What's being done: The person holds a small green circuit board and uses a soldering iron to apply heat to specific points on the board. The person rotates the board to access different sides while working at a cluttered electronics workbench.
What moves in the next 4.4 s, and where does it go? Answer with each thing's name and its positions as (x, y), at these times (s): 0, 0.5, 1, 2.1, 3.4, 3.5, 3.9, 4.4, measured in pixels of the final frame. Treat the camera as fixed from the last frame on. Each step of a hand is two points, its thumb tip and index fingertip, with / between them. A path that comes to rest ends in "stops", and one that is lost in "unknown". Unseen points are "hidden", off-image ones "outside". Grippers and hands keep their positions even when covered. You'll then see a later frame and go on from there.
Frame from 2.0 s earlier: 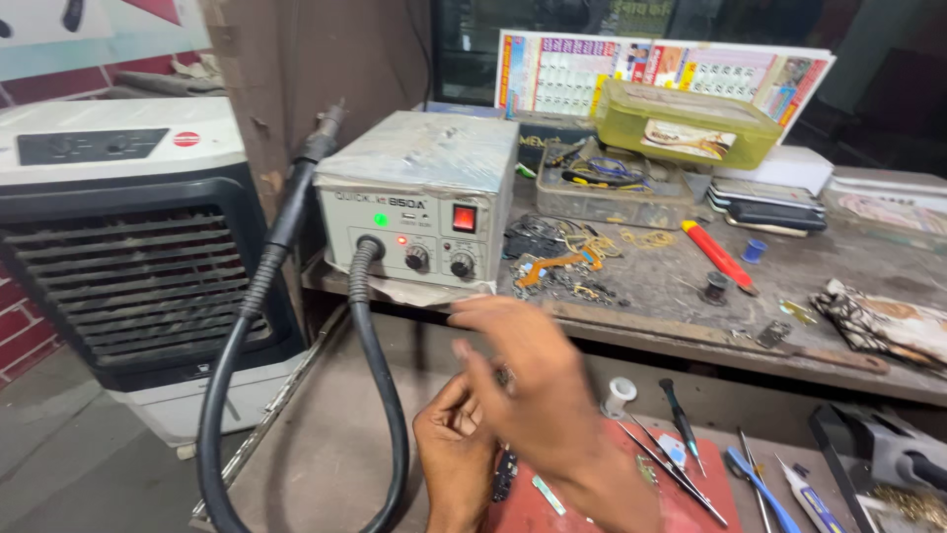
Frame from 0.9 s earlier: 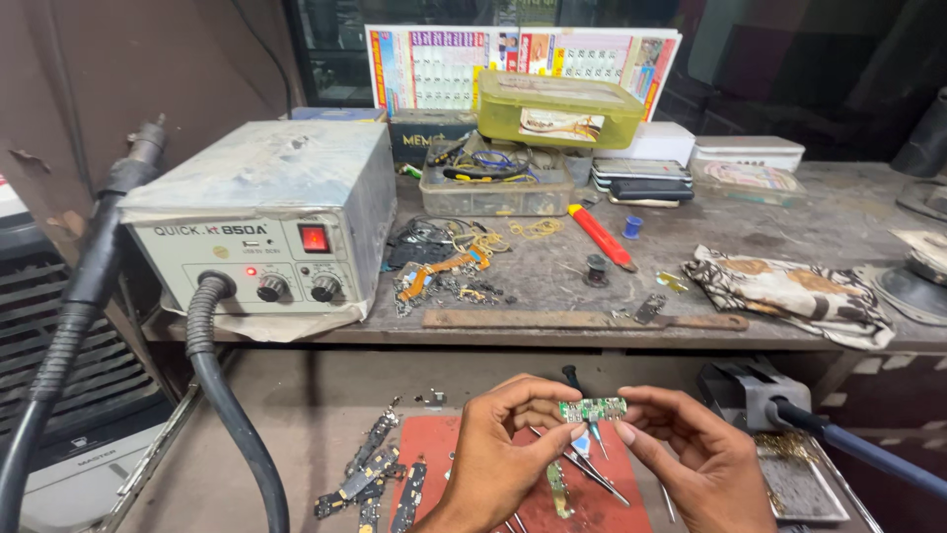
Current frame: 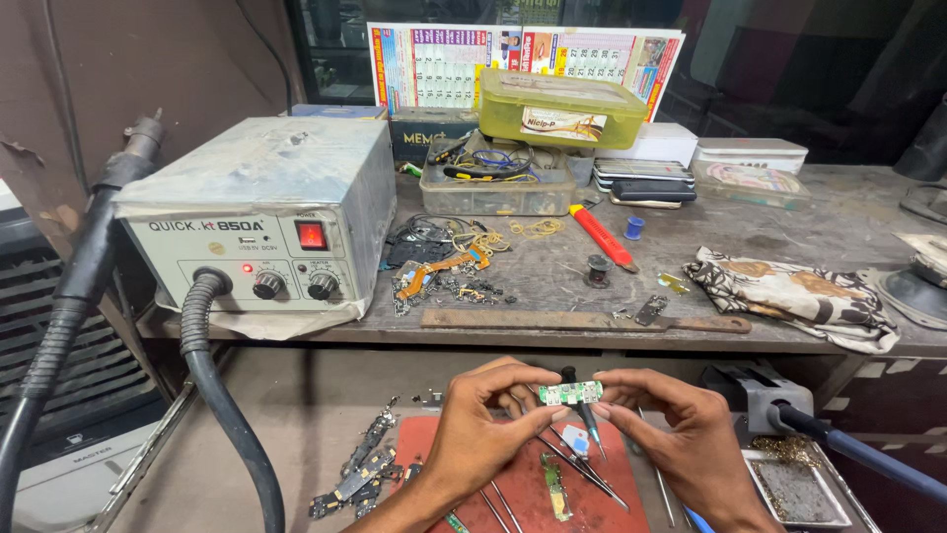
small green circuit board: (570, 394) (558, 389) (549, 384) (560, 398) (565, 406) stops
left hand: (560, 414)/(558, 383) (547, 408)/(543, 376) (542, 405)/(537, 373) (550, 420)/(547, 386) (555, 425)/(553, 393) stops
right hand: (606, 413)/(601, 378) (597, 413)/(597, 363) (610, 414)/(629, 405) (628, 424)/(648, 412) (659, 401)/(649, 411) (667, 394)/(652, 410) (650, 421)/(647, 417) (601, 428)/(606, 442)

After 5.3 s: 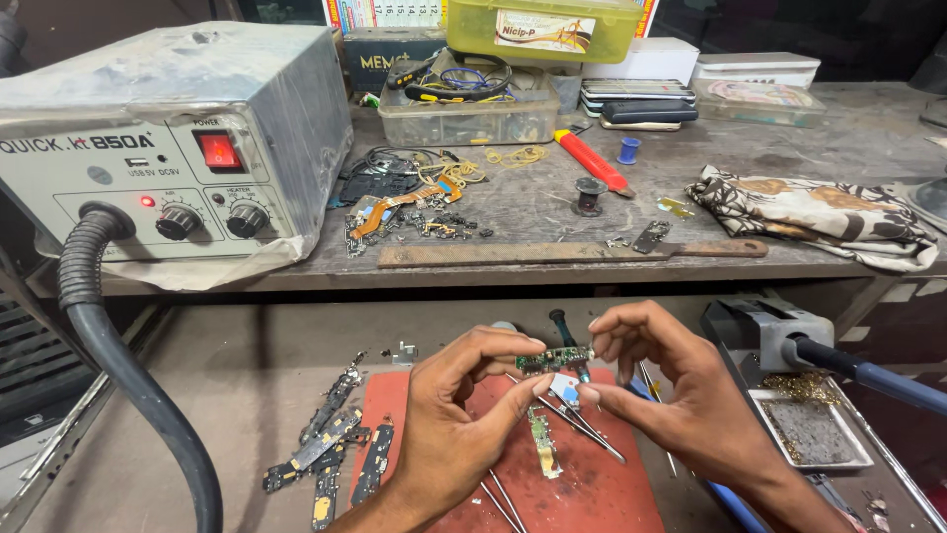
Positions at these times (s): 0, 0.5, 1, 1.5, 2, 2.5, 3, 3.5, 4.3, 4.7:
small green circuit board: (553, 358) (557, 364) (563, 368) (563, 371) (578, 384) (587, 391) stops
blue soldering iron: (866, 370) (866, 370) (866, 370) (866, 370) (866, 370) (866, 370) (886, 376) outside outside outside
left hand: (547, 387)/(538, 352) (547, 391)/(540, 355) (552, 396)/(544, 354) (549, 398)/(545, 361) (565, 408)/(565, 370) (573, 416)/(574, 371) (572, 422)/(576, 376) (570, 416)/(577, 370) stops
right hand: (589, 400)/(594, 336) (600, 391)/(601, 347) (609, 366)/(618, 357) (629, 330)/(642, 349) (770, 378)/(746, 396) (847, 385)/(839, 394) (837, 362)/(851, 348) (939, 361)/(932, 372) outside outside

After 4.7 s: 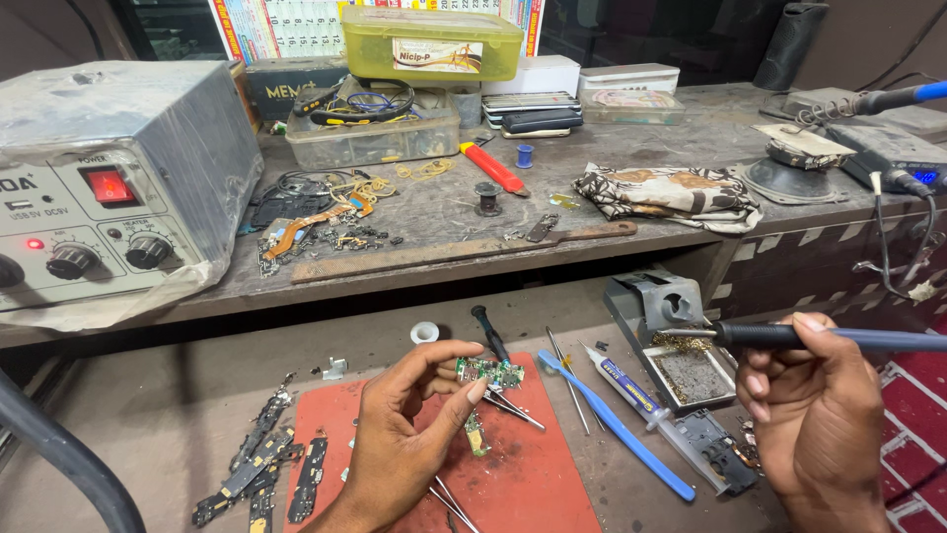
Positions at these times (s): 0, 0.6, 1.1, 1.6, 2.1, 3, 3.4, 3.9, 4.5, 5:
small green circuit board: (490, 372) (471, 360) (405, 342) (399, 333) (403, 329) (419, 330) stops
blue soldering iron: (817, 338) (781, 342) (632, 333) (556, 340) (550, 357) (549, 386) (543, 395) (547, 400) (551, 421) (576, 362)
metal tweezers: (507, 407) (507, 407) (507, 407) (507, 407) (507, 407) (488, 410) (482, 403) (478, 403) (474, 433) (484, 442)
pale green and gold circuit board: (475, 431) (475, 431) (475, 431) (475, 431) (475, 431) (475, 431) (475, 431) (475, 431) (457, 450) (458, 450)
left hand: (482, 393)/(480, 353) (456, 372)/(455, 328) (394, 343)/(395, 309) (392, 335)/(387, 309) (401, 335)/(392, 306) (408, 336)/(408, 304) (407, 338)/(409, 303) (414, 339)/(413, 304) (411, 337)/(408, 304) (411, 338)/(406, 309)
right hand: (814, 324)/(800, 351) (772, 337)/(743, 334) (581, 338)/(586, 339) (504, 337)/(509, 335) (504, 356)/(509, 347) (493, 390)/(494, 369) (501, 442)/(493, 374) (512, 450)/(500, 372) (503, 465)/(509, 399) (507, 356)/(515, 357)

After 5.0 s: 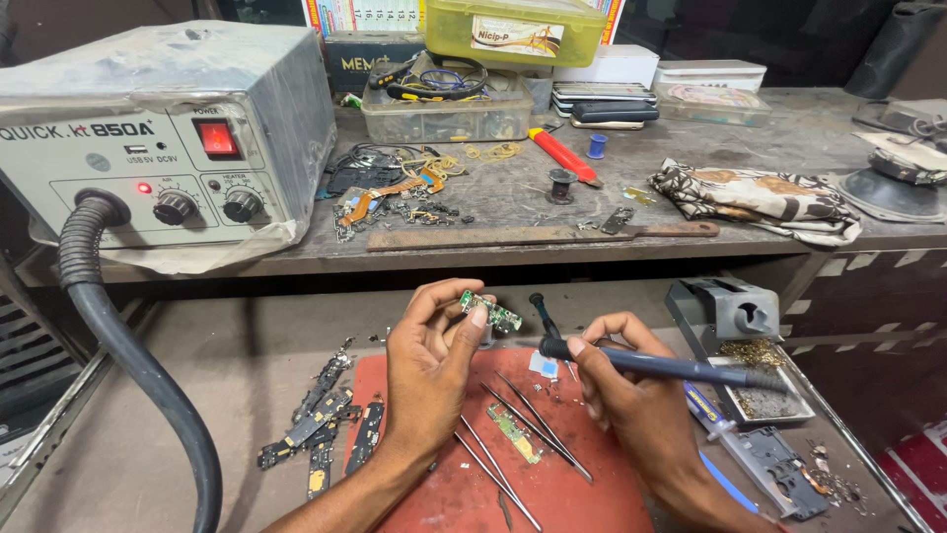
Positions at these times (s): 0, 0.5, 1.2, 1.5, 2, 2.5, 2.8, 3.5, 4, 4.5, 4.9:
small green circuit board: (491, 311) (499, 318) (479, 314) (471, 315) (463, 314) (460, 316) (457, 312) (461, 311) (463, 311) (475, 309) (477, 309)
blue soldering iron: (639, 361) (648, 317) (644, 317) (641, 318) (633, 317) (620, 321) (615, 322) stops
left hand: (484, 315)/(480, 286) (491, 320)/(490, 292) (471, 308)/(465, 292) (465, 304)/(459, 291) (458, 303)/(454, 289) stops
right hand: (577, 345)/(583, 348) (589, 308)/(598, 310) (590, 310)/(596, 313) (589, 315)/(591, 321) (585, 319)/(584, 320) (572, 324)/(572, 328) (569, 327)/(567, 331) stops

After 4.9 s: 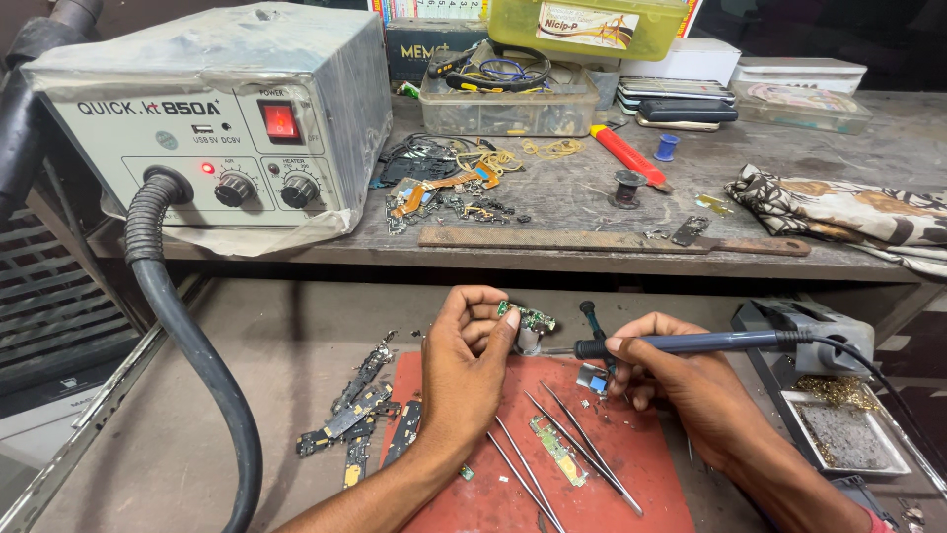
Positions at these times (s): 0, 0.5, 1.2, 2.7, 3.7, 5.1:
small green circuit board: (527, 315) (528, 315) (528, 316) (530, 318) (540, 317) (550, 343)
blue soldering iron: (673, 345) (673, 344) (675, 343) (670, 344) (782, 333) (776, 334)
left hand: (514, 315)/(504, 304) (513, 315)/(503, 307) (514, 316)/(505, 306) (520, 317)/(506, 307) (526, 313)/(522, 292) (535, 328)/(533, 314)
right hand: (618, 344)/(619, 349) (617, 341)/(621, 348) (622, 342)/(624, 349) (612, 342)/(617, 350) (724, 324)/(727, 313) (716, 318)/(703, 303)

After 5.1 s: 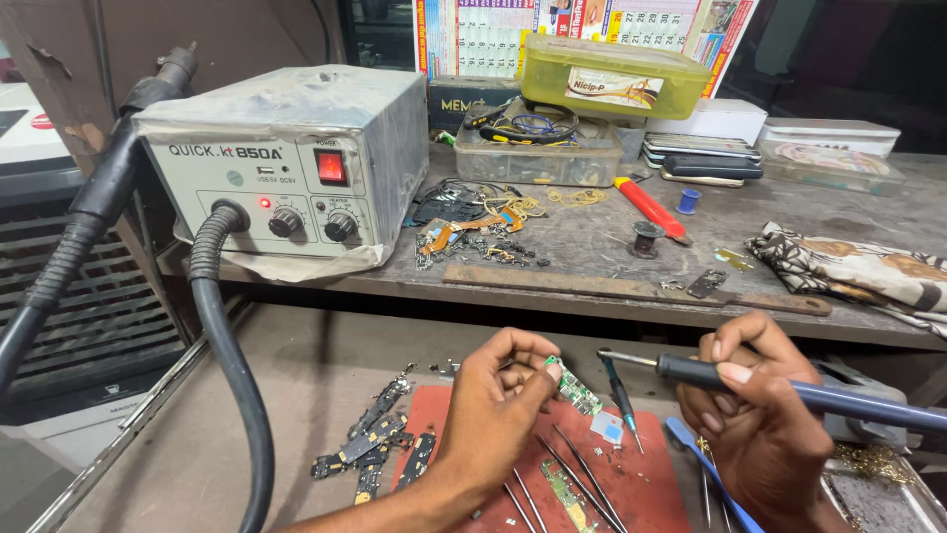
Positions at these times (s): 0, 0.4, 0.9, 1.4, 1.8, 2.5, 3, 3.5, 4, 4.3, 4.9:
small green circuit board: (573, 386) (567, 376) (550, 372) (550, 377) (547, 374) stops
blue soldering iron: (799, 394) (783, 388) (780, 393) (761, 400) (742, 411) (731, 419) (726, 423) (721, 434) (718, 438) (715, 439) (705, 449)
left hand: (558, 370)/(557, 356) (553, 366)/(555, 351) (536, 358)/(538, 339) (534, 362)/(538, 343) (532, 366)/(535, 344) (533, 367)/(533, 342) (532, 369)/(533, 342) (528, 366)/(530, 344) stops
right hand: (738, 373)/(725, 357) (731, 370)/(717, 357) (724, 375)/(709, 364) (706, 385)/(701, 376) (698, 402)/(689, 384) (689, 412)/(686, 390) (677, 414)/(681, 394) (669, 421)/(677, 401) (669, 427)/(676, 402) (666, 427)/(671, 405) (657, 430)/(664, 413)

